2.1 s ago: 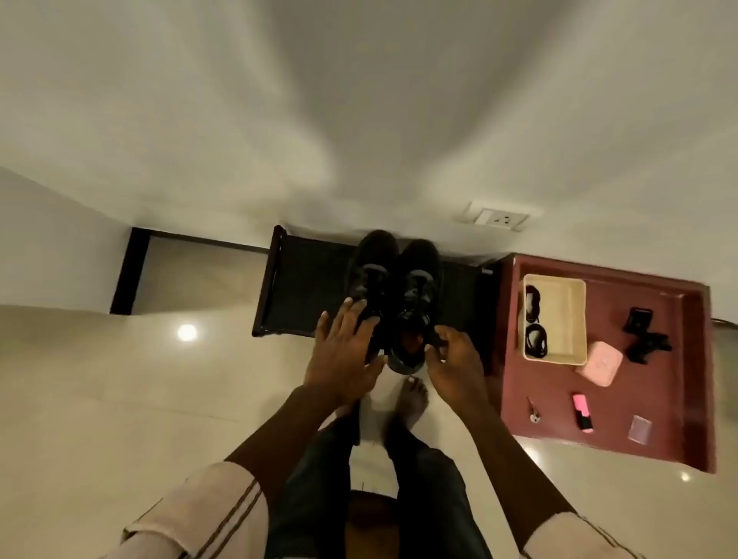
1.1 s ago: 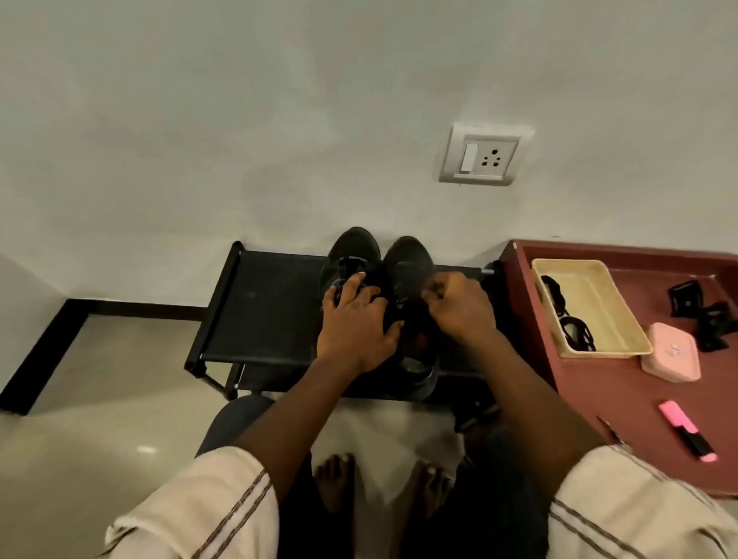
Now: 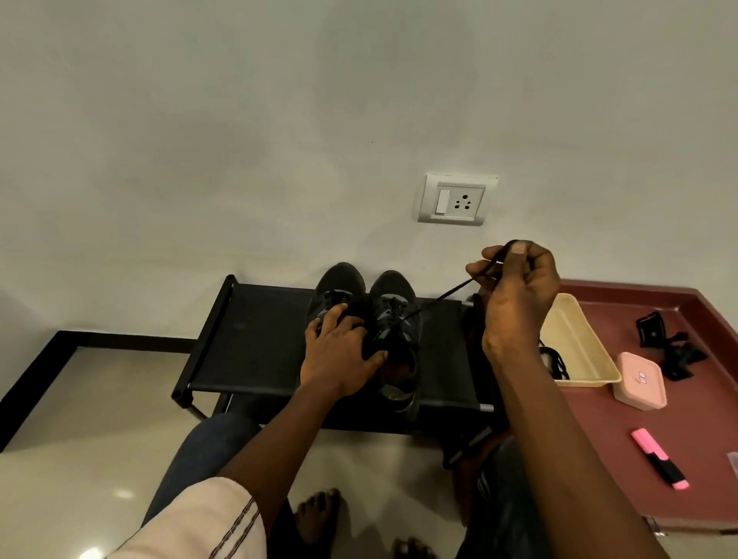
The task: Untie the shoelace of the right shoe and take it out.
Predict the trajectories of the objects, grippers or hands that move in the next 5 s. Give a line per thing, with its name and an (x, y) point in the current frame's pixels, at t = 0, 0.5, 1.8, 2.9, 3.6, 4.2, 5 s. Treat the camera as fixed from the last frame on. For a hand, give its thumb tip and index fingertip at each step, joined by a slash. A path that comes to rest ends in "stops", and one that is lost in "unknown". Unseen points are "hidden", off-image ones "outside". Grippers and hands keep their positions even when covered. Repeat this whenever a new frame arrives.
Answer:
black shoelace: (432, 303) (400, 319) (396, 318) (387, 310) (394, 316) stops
left hand: (385, 349)/(370, 336) (389, 334)/(381, 318) (391, 329)/(403, 304) (318, 248)/(319, 247) (392, 329)/(381, 305) (391, 325)/(385, 315) (396, 327)/(386, 313)
right hand: (520, 247)/(508, 247) (416, 315)/(427, 311) (405, 326)/(402, 323) (471, 285)/(470, 278) (399, 339)/(409, 307) (400, 328)/(395, 304) (405, 316)/(397, 313)

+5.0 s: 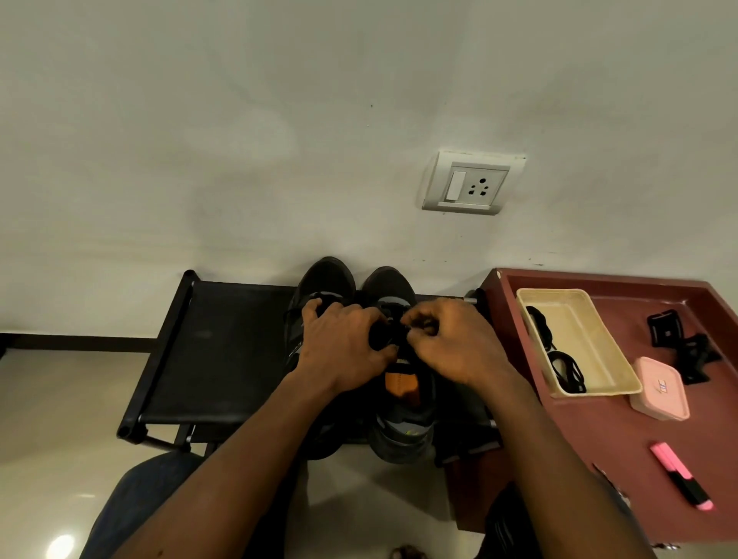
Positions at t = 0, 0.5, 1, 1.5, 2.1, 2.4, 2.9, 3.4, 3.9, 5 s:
black shoelace: (399, 327) (412, 322) (401, 326) (414, 323) (424, 326) (424, 327) (410, 324) (414, 333) (401, 315) (388, 311)
left hand: (399, 342)/(385, 322) (402, 344)/(387, 318) (404, 343)/(383, 320) (401, 342)/(384, 319) (403, 347)/(400, 320) (407, 344)/(407, 331) (403, 320)/(401, 317) (414, 337)/(414, 335) (394, 291)/(403, 301) (352, 261)/(361, 273)
right hand: (410, 329)/(400, 324) (464, 288)/(450, 286) (405, 341)/(405, 333) (441, 303)/(439, 301) (483, 311)/(480, 311) (436, 342)/(433, 328) (430, 360)/(433, 342) (424, 357)/(427, 344) (418, 354)/(423, 342) (421, 359)/(421, 343)

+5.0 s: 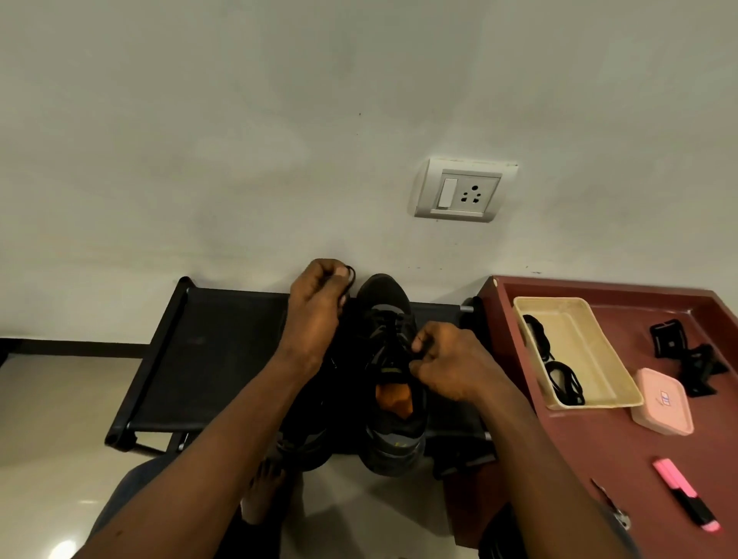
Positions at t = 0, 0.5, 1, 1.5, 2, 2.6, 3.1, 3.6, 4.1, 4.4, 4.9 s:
black shoelace: (376, 319) (394, 334) (394, 334) (386, 336) (389, 335) (391, 332) (396, 325) (388, 333) (396, 334) (407, 323) (407, 332)
left hand: (341, 269)/(349, 281) (391, 354)/(389, 307) (386, 356)/(377, 326) (394, 355)/(371, 338) (399, 355)/(371, 339) (403, 357)/(372, 336) (403, 362)/(375, 334) (398, 361)/(371, 334) (399, 362)/(373, 332) stops
right hand: (413, 368)/(412, 352) (404, 352)/(411, 326) (422, 355)/(416, 330) (401, 332)/(402, 333) (409, 333)/(390, 331) (394, 338)/(392, 325) (408, 315)/(406, 319) (395, 337)/(392, 333) (406, 325)/(411, 320) (450, 293)/(447, 297) (464, 284)/(460, 285)

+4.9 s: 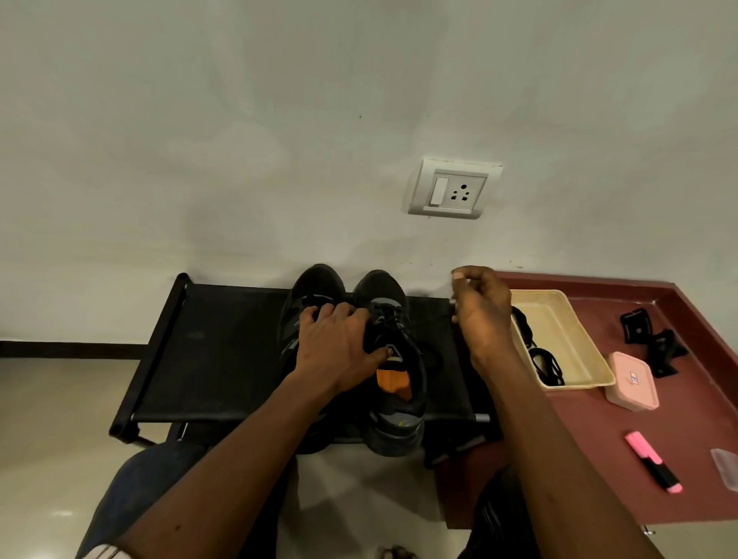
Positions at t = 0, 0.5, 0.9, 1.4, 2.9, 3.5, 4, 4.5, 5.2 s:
black shoelace: (406, 318) (394, 324) (391, 322) (408, 312) (393, 322) (400, 328) (384, 311) (400, 324) (385, 305)
left hand: (392, 346)/(371, 318) (393, 347)/(369, 324) (392, 348)/(368, 325) (394, 345)/(369, 320) (377, 306)/(378, 301) (404, 329)/(400, 319) (352, 276)/(364, 285) (396, 330)/(392, 328) (349, 264)/(356, 269)
right hand: (456, 274)/(452, 275) (407, 325)/(412, 332) (404, 326)/(400, 330) (439, 297)/(436, 291) (414, 346)/(413, 328) (408, 344)/(410, 327) (410, 346)/(410, 327) (408, 346)/(408, 319) (413, 346)/(414, 323)

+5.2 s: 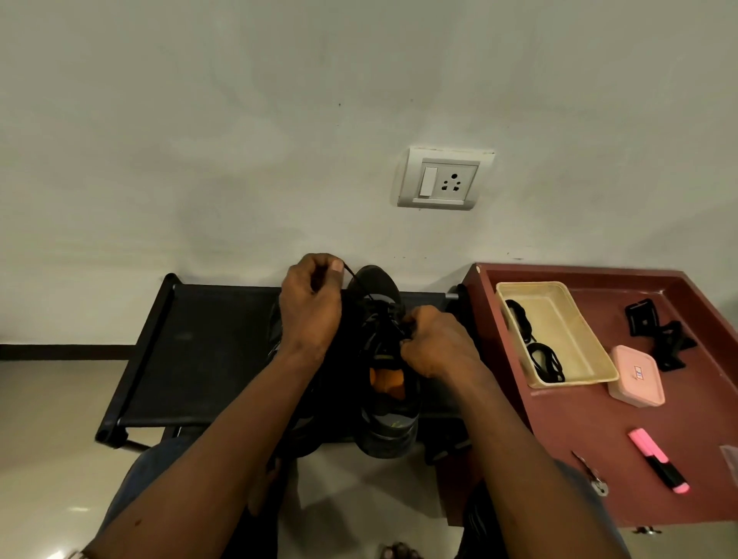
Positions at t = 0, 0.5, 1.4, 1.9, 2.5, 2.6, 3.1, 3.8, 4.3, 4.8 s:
black shoelace: (372, 303) (387, 315) (382, 318) (377, 316) (388, 311) (386, 310) (383, 312) (385, 319) (401, 300) (393, 307)
left hand: (334, 261)/(341, 266) (384, 302)/(381, 300) (384, 342)/(367, 308) (381, 332)/(360, 329) (381, 333)/(364, 333) (381, 332)/(361, 332) (386, 335)/(373, 304) (384, 334)/(376, 301) (386, 330)/(376, 296) (384, 333)/(376, 305)
right hand: (404, 344)/(406, 320) (401, 346)/(403, 325) (399, 339)/(397, 312) (388, 332)/(386, 302) (405, 302)/(400, 297) (400, 301)/(390, 281) (394, 307)/(386, 310) (392, 325)/(390, 317) (432, 277)/(425, 277) (399, 295)/(397, 300)

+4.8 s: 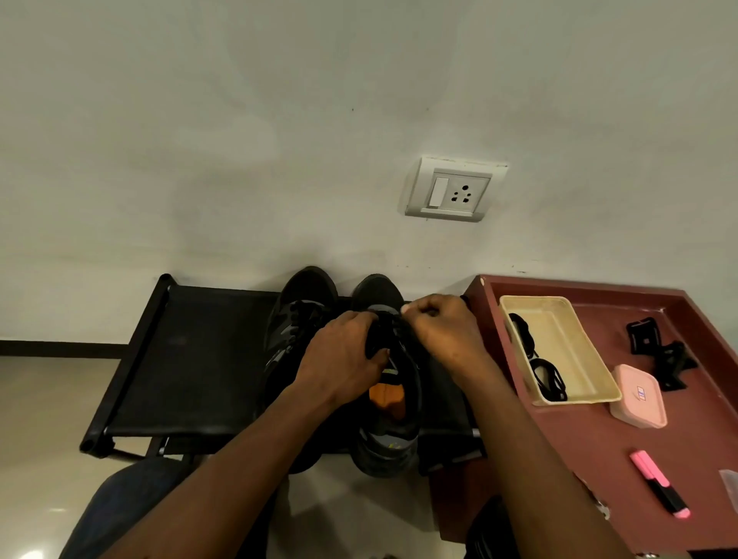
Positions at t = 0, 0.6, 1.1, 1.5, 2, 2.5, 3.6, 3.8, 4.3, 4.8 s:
black shoelace: (398, 319) (392, 326) (414, 313) (433, 318) (394, 330) (396, 325) (394, 326) (396, 331) (397, 334) (376, 320)
left hand: (387, 346)/(380, 316) (389, 347)/(379, 317) (383, 347)/(373, 314) (382, 346)/(373, 316) (389, 338)/(387, 313) (383, 308)/(377, 313) (384, 315)/(380, 325) (392, 330)/(386, 324) (386, 320)/(384, 324) (329, 261)/(343, 268)
right hand: (404, 307)/(402, 312) (399, 325)/(393, 334) (442, 312)/(421, 305) (484, 280)/(476, 275) (392, 340)/(404, 325) (407, 351)/(409, 323) (398, 346)/(405, 324) (401, 346)/(406, 326) (401, 346)/(407, 341) (400, 342)/(405, 338)

